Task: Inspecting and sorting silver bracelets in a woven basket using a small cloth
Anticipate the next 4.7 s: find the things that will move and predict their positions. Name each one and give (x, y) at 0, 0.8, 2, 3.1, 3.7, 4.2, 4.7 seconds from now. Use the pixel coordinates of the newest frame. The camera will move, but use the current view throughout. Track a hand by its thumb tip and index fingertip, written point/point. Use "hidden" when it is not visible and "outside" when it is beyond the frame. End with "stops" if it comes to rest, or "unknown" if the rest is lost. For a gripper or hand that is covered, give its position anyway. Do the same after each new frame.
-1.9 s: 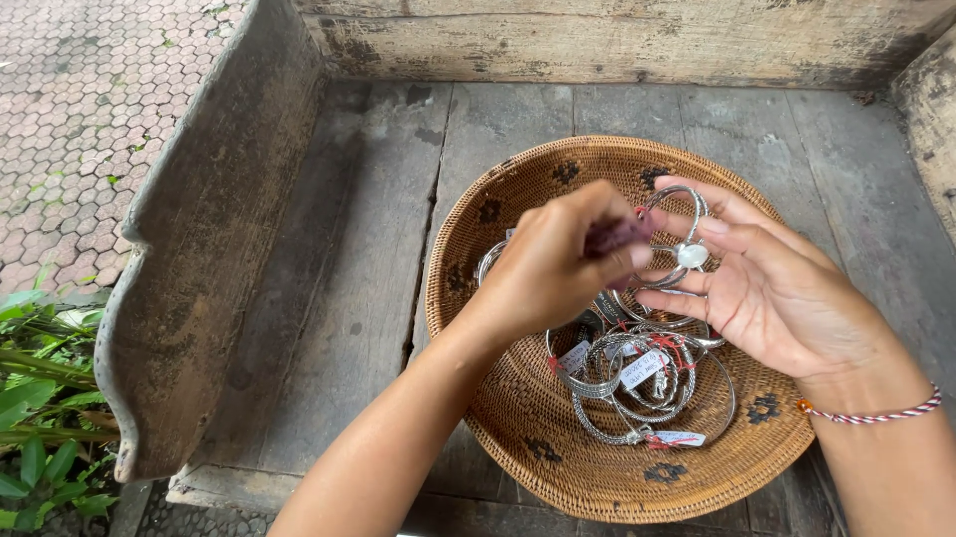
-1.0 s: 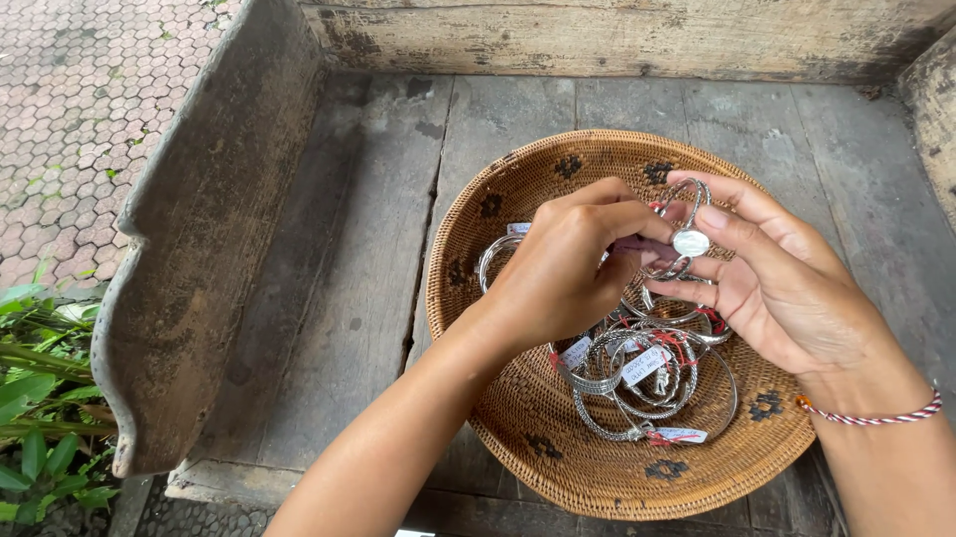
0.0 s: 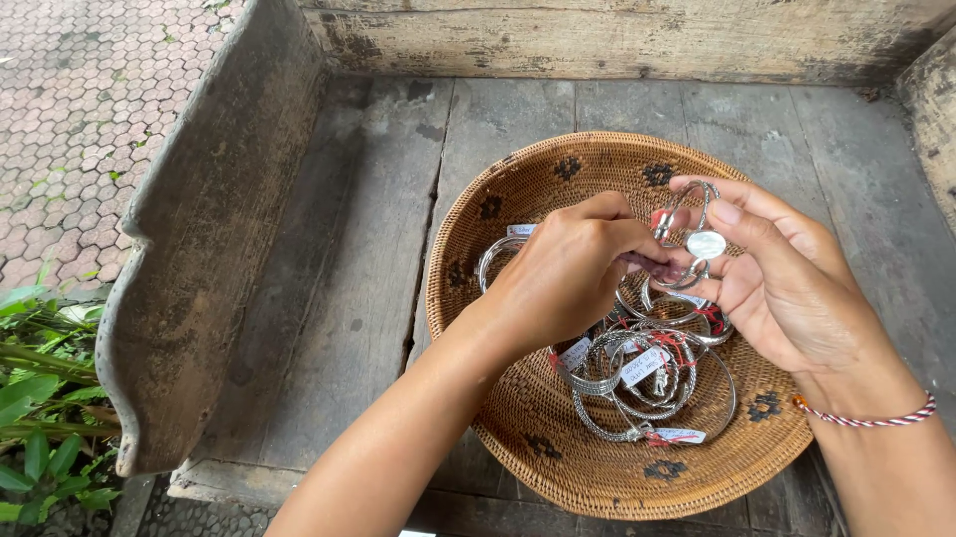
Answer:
left hand: (630, 258)/(673, 259) (623, 271)/(670, 278) (654, 276)/(685, 276) (644, 272)/(686, 284) (628, 280)/(659, 268) (669, 286)/(665, 269) (664, 295)/(667, 257)
right hand: (712, 209)/(676, 188) (704, 219)/(670, 189) (722, 209)/(676, 183) (707, 227)/(670, 193) (717, 218)/(683, 182) (714, 208)/(694, 178) (723, 195)/(688, 169)

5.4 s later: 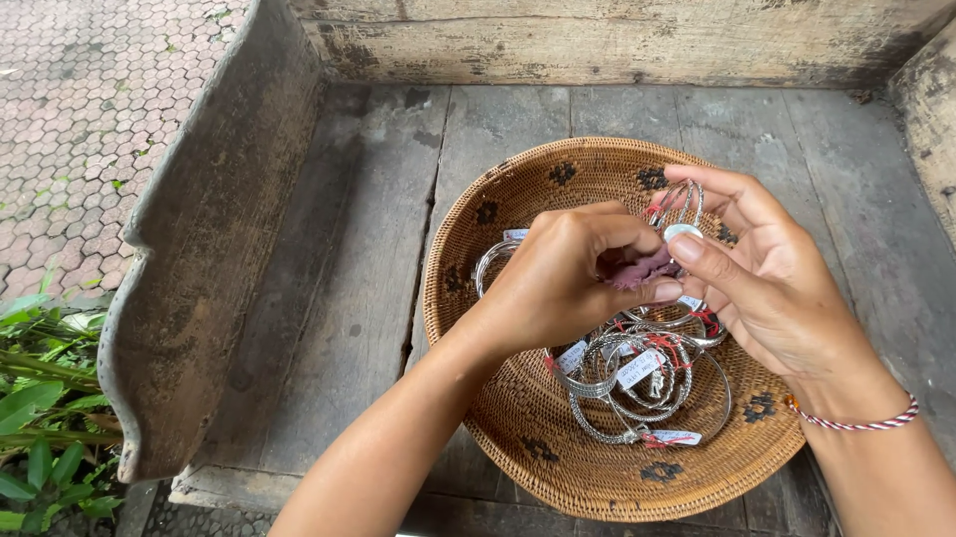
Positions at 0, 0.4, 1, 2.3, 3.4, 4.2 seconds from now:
silver bracelet with white stone: (678, 233) (679, 233) (679, 234) (698, 221) (692, 228) (698, 222)
small purple cloth: (641, 267) (642, 268) (641, 269) (646, 268) (653, 279) (666, 263)
left hand: (685, 294)/(621, 282) (683, 300)/(617, 283) (686, 297)/(621, 285) (653, 278)/(675, 255) (644, 296)/(690, 253) (656, 277)/(673, 255)
right hand: (680, 242)/(672, 175) (681, 235)/(670, 181) (684, 236)/(673, 184) (748, 184)/(690, 173) (732, 194)/(683, 179) (742, 181)/(686, 176)

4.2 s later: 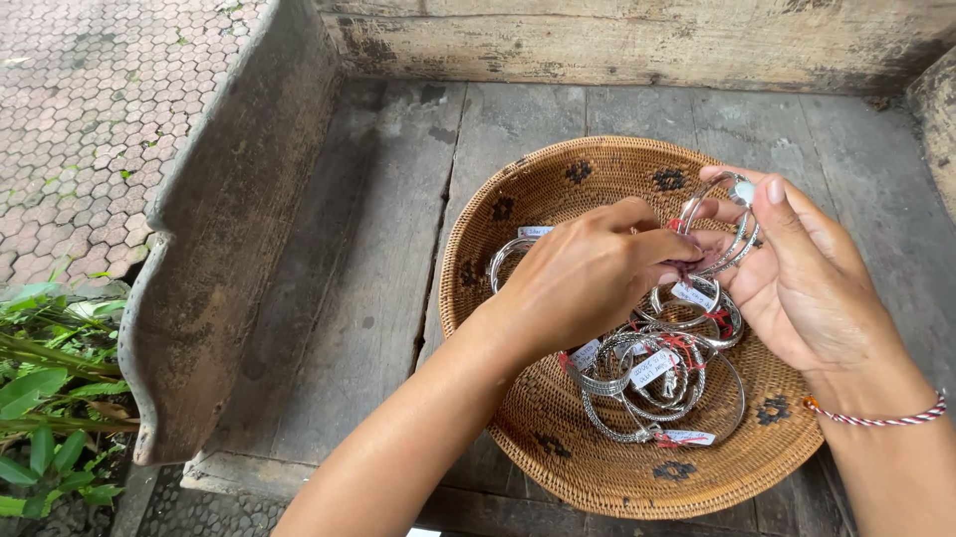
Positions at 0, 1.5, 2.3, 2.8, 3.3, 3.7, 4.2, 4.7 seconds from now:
silver bracelet with white stone: (719, 222) (713, 226) (716, 257) (730, 263) (726, 252) (717, 263) (713, 267) (721, 266)
small purple cloth: (686, 263) (689, 259) (684, 229) (679, 237) (680, 259) (676, 239) stops
left hand: (675, 276)/(692, 254) (682, 283)/(699, 264) (645, 246)/(697, 224) (673, 270)/(668, 255) (648, 268)/(683, 266) (662, 264)/(652, 258) (667, 285)/(664, 252) (674, 270)/(664, 255)
right hand: (766, 182)/(707, 176) (754, 195)/(710, 171) (742, 194)/(685, 234) (742, 196)/(678, 233) (757, 198)/(711, 203) (737, 201)/(680, 216) (731, 208)/(683, 212) (739, 207)/(681, 220)

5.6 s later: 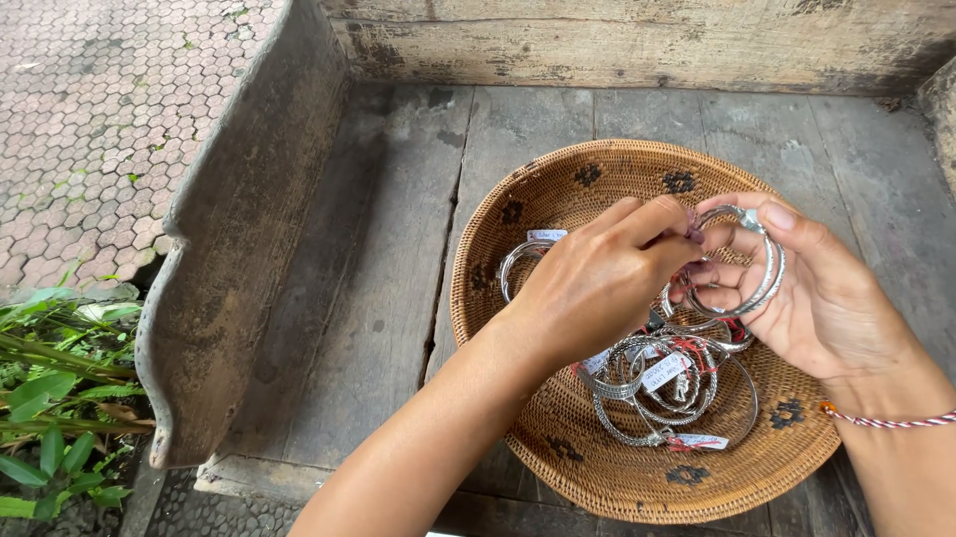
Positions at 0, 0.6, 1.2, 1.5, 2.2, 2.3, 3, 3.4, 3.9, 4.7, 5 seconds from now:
silver bracelet with white stone: (732, 263) (729, 268) (726, 285) (718, 272) (728, 280) (726, 274) (730, 279) (719, 269) (723, 272) (714, 285) (704, 273)
small purple cloth: (693, 234) (692, 228) (708, 236) (685, 246) (708, 227) (693, 238) (706, 234) (682, 261) (681, 272) (701, 235) (677, 263)
left hand: (673, 267)/(685, 253) (673, 265)/(691, 243) (674, 265)/(720, 253) (642, 265)/(696, 260) (668, 270)/(722, 247) (671, 283)/(701, 253) (679, 293)/(716, 251) (638, 279)/(691, 265) (657, 277)/(681, 279) (677, 264)/(727, 260) (652, 268)/(674, 273)
right hand: (768, 213)/(702, 211) (753, 220)/(703, 209) (739, 221)/(692, 230) (745, 224)/(709, 210) (744, 221)/(699, 221) (746, 223)/(696, 217) (749, 225)/(694, 218) (748, 219)/(697, 216) (750, 215)/(699, 212) (735, 227)/(695, 228) (723, 237)/(701, 212)

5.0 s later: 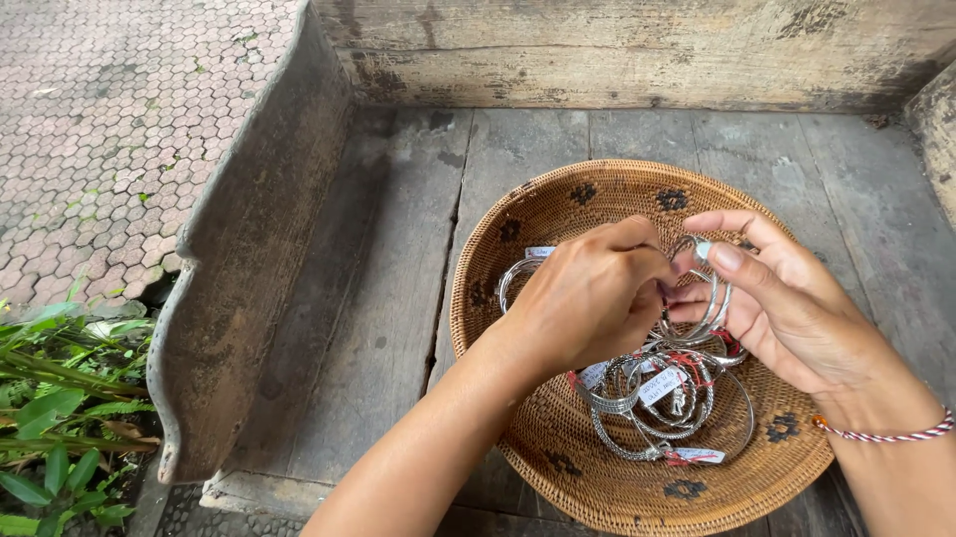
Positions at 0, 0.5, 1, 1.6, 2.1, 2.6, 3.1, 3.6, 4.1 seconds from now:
silver bracelet with white stone: (696, 289) (711, 304) (704, 291) (694, 290) (692, 290) (689, 294) (704, 290) (698, 295) (725, 285)
small purple cloth: (668, 280) (693, 252) (671, 282) (664, 288) (662, 287) (660, 288) (668, 279) (665, 279) (686, 258)
left hand: (643, 286)/(665, 290) (662, 277)/(704, 273) (661, 290)/(675, 297) (653, 297)/(662, 297) (652, 296)/(659, 295) (650, 299)/(655, 300) (656, 290)/(664, 285) (659, 290)/(661, 286) (658, 277)/(695, 268)
right hand: (712, 254)/(692, 230) (734, 248)/(688, 243) (732, 251)/(686, 226) (719, 266)/(695, 218) (718, 261)/(689, 227) (705, 273)/(685, 227) (734, 245)/(682, 236) (720, 263)/(677, 233) (751, 233)/(715, 248)

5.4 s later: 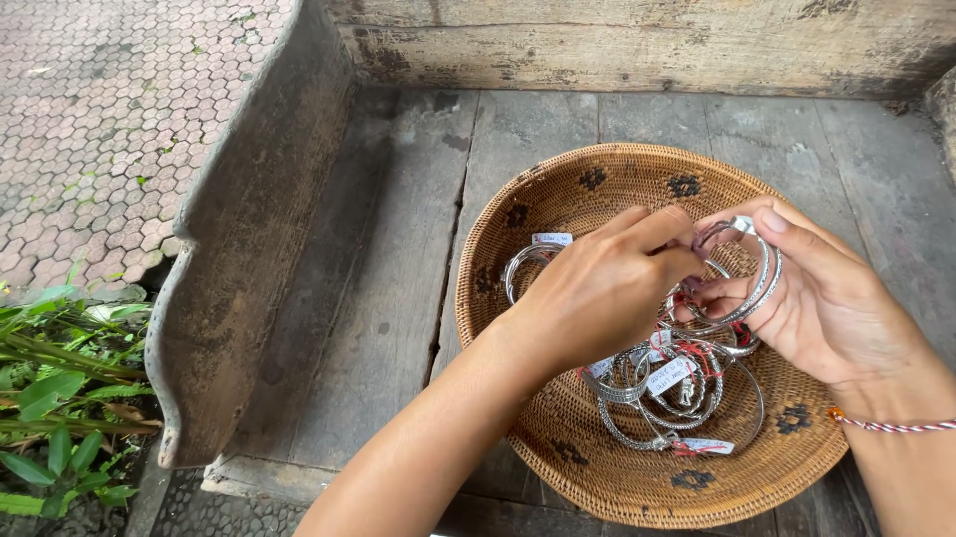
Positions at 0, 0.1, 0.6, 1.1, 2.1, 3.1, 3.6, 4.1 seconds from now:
silver bracelet with white stone: (729, 272) (735, 270) (750, 268) (707, 297) (710, 290) (743, 273) (733, 282) (722, 275)
small purple cloth: (704, 245) (693, 254) (717, 222) (713, 265) (695, 238) (679, 232) (695, 255) (681, 252)
left hand: (674, 287)/(685, 273) (686, 296)/(695, 276) (701, 250)/(718, 225) (711, 274)/(696, 262) (661, 259)/(692, 229) (698, 256)/(663, 255) (670, 260)/(684, 262) (688, 266)/(702, 244)
right hand: (756, 223)/(703, 229) (762, 218)/(709, 223) (773, 205)/(720, 240) (742, 228)/(677, 271) (748, 242)/(669, 262) (745, 207)/(693, 237) (730, 212)/(692, 244) (715, 228)/(684, 234)

